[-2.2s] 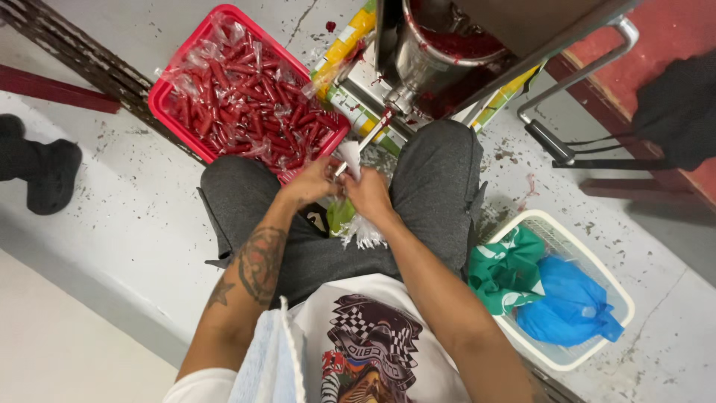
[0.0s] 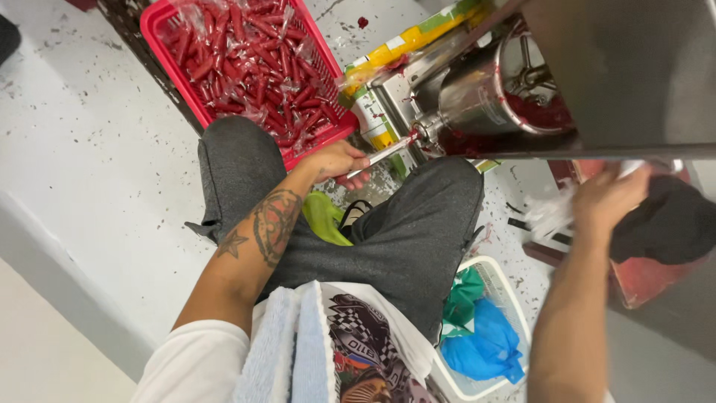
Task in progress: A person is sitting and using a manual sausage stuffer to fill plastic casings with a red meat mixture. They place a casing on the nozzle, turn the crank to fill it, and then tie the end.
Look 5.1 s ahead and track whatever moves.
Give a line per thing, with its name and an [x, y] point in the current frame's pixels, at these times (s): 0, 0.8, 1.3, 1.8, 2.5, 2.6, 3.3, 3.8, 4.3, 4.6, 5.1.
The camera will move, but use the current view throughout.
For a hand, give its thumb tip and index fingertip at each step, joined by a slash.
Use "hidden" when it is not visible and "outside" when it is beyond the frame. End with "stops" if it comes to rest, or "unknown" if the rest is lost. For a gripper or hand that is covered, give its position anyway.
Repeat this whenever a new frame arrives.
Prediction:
bundle of clear plastic casings: [582, 199] [594, 195] [660, 200] [571, 229] [442, 272] [441, 268] [401, 264] [408, 265] [450, 251] stops
metal crank handle: [649, 167] [675, 156] outside hidden hidden hidden [684, 153] stops
plastic sausage casing: [360, 169] [338, 182] [337, 183] [339, 182] hidden hidden hidden hidden hidden hidden hidden
plastic sausage casing: hidden hidden hidden hidden hidden hidden hidden [395, 228] [343, 186] [320, 167] [345, 175]
left hand: [371, 172]/[373, 172] [355, 178]/[359, 184] [357, 180]/[362, 180] [351, 188]/[360, 184] [265, 150]/[215, 108] [264, 179]/[201, 144] [310, 226]/[298, 220] [399, 223]/[402, 212] [353, 206]/[345, 188] [319, 176]/[323, 170] [345, 187]/[343, 187]
right hand: [619, 171]/[620, 167] [631, 159]/[629, 169] [689, 158]/[695, 174] unknown

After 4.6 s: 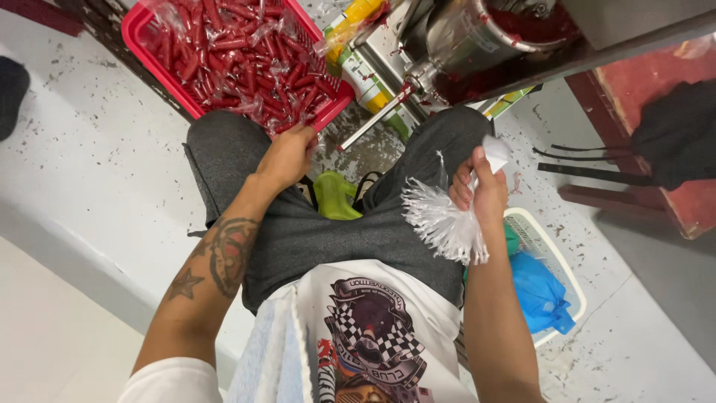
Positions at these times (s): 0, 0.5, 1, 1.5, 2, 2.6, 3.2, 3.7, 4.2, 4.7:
bundle of clear plastic casings: [459, 207] [455, 205] outside [524, 231] [545, 252] [549, 169] [412, 221] [401, 228] [421, 199] [452, 191]
metal crank handle: outside outside outside [639, 115] [634, 134] [641, 77] outside outside hidden hidden
plastic sausage casing: [312, 146] [340, 148] [359, 133] [353, 146] [339, 156] [337, 156] hidden hidden hidden hidden
plastic sausage casing: hidden hidden hidden hidden hidden hidden hidden [380, 183] [370, 180] [315, 152]
left hand: [313, 154]/[316, 148] [342, 161]/[341, 161] [384, 127]/[372, 129] [366, 139]/[370, 146] [356, 147]/[361, 158] [351, 158]/[357, 158] [371, 174]/[370, 149] [391, 187]/[387, 171] [372, 169]/[358, 171] [315, 165]/[316, 158]
right hand: [482, 154]/[469, 170] [479, 153]/[467, 171] outside [545, 194]/[554, 199] [565, 229]/[587, 208] [559, 146]/[575, 145] [393, 188]/[398, 198] [393, 199]/[392, 193] [440, 161]/[429, 182] [457, 152]/[462, 171]

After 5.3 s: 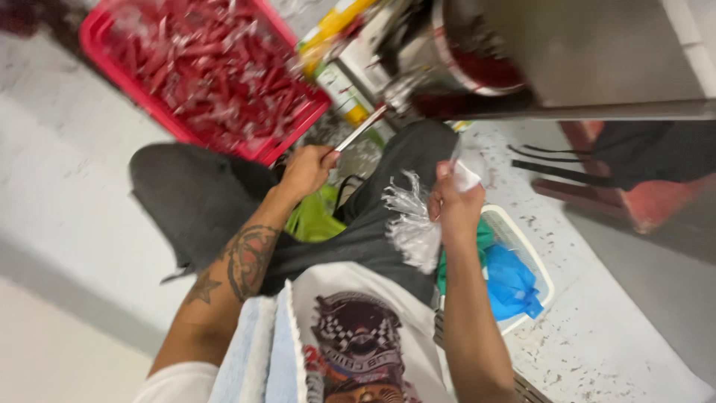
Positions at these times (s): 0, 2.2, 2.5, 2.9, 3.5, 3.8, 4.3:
bundle of clear plastic casings: [425, 213] [576, 297] [496, 224] [424, 246] [395, 237] [402, 225] [425, 222]
metal crank handle: hidden [623, 185] [576, 135] [569, 132] stops
plastic sausage casing: [332, 154] [320, 173] [317, 176] hidden hidden hidden hidden
plastic sausage casing: hidden hidden hidden hidden [369, 175] [357, 195] [298, 163]
left hand: [342, 158]/[338, 169] [339, 173]/[342, 167] [336, 173]/[339, 169] [303, 175]/[290, 147] [374, 191]/[381, 186] [355, 179]/[347, 179] [293, 175]/[296, 168]
right hand: [458, 173]/[455, 179] [549, 262]/[569, 265] [511, 190]/[521, 199] [416, 210]/[425, 206] [388, 200]/[389, 211] [409, 188]/[410, 205] [429, 176]/[431, 200]

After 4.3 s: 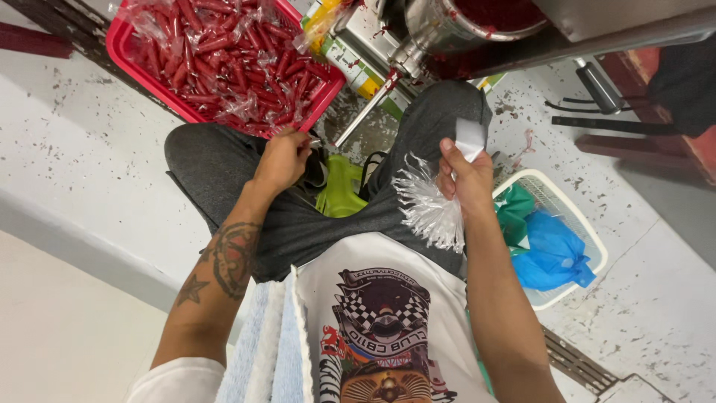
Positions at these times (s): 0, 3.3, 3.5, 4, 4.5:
bundle of clear plastic casings: [444, 190] outside [564, 253] [486, 212] [409, 220]
metal crank handle: [599, 76] hidden [661, 109] [616, 63] [616, 63]
plastic sausage casing: [312, 144] [334, 155] [333, 158] hidden hidden
left hand: [309, 157]/[311, 150] [350, 157]/[354, 153] [347, 162]/[357, 152] [309, 162]/[300, 144] [398, 178]/[398, 157]
right hand: [445, 141]/[449, 166] outside [591, 223]/[599, 208] [493, 173]/[490, 179] [404, 181]/[410, 196]

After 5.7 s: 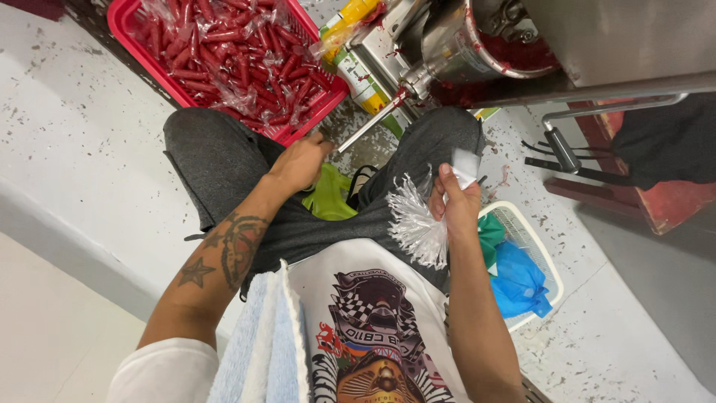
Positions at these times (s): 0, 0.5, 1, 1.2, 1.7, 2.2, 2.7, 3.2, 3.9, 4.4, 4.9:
bundle of clear plastic casings: [431, 210] [430, 212] [430, 211] [438, 208] [517, 261] [663, 122] [568, 157] [622, 147] [629, 170] [451, 232] [427, 217]
metal crank handle: [604, 110] [604, 110] [604, 110] [604, 110] [606, 164] [610, 133] [612, 112] [650, 110] outside hidden hidden
plastic sausage casing: [328, 149] [327, 150] [339, 149] [359, 134] [361, 139] [353, 145] [338, 156] [335, 157] [332, 160] hidden hidden
left hand: [319, 166]/[329, 161] [324, 162]/[327, 157] [344, 157]/[344, 154] [375, 133]/[371, 140] [380, 134]/[376, 139] [369, 138]/[372, 143] [354, 149]/[358, 154] [350, 163]/[353, 164] [345, 164]/[355, 162] [351, 176]/[340, 148] [427, 182]/[416, 172]
right hand: [447, 167]/[442, 193] [446, 168]/[442, 193] [447, 169]/[442, 194] [469, 173]/[455, 195] [544, 252]/[551, 242] outside [616, 118]/[609, 121] [672, 107]/[679, 99] [699, 105]/[687, 105] [458, 188]/[452, 192] [406, 203]/[417, 185]

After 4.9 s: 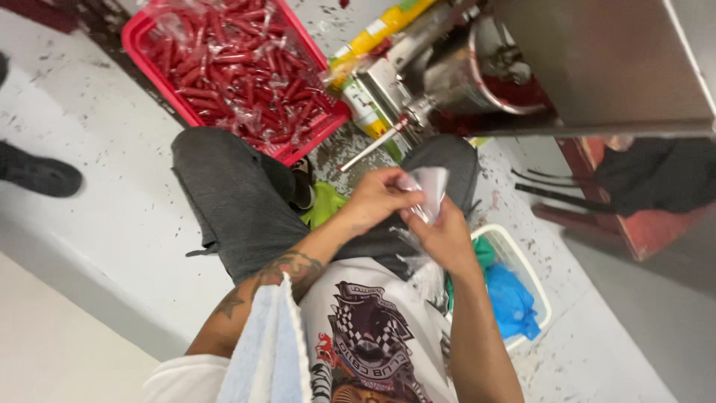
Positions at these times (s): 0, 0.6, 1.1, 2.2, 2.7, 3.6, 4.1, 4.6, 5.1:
bundle of clear plastic casings: [425, 235] [416, 225] [435, 225] [660, 164] [507, 288] [512, 286] [520, 233] [520, 227] [422, 247]
metal crank handle: hidden hidden hidden hidden [588, 186] [591, 184] [595, 152] [596, 144] [671, 136]
plastic sausage casing: [409, 188] [383, 197] [316, 164] [356, 161] [343, 171] [327, 183] [333, 181] [316, 168] hidden
left hand: [424, 203]/[414, 193] [384, 174]/[373, 176] [315, 178]/[317, 172] [375, 159]/[365, 160] [363, 162]/[364, 167] [347, 182]/[352, 186] [349, 181]/[357, 178] [325, 154]/[320, 169] [413, 211]/[406, 185]
right hand: [406, 221]/[415, 205] [437, 189]/[432, 202] [460, 184]/[446, 206] [669, 103]/[666, 107] [525, 257]/[529, 261] [529, 261]/[538, 251] [536, 189]/[544, 192] [546, 191]/[555, 188] [418, 213]/[417, 218]

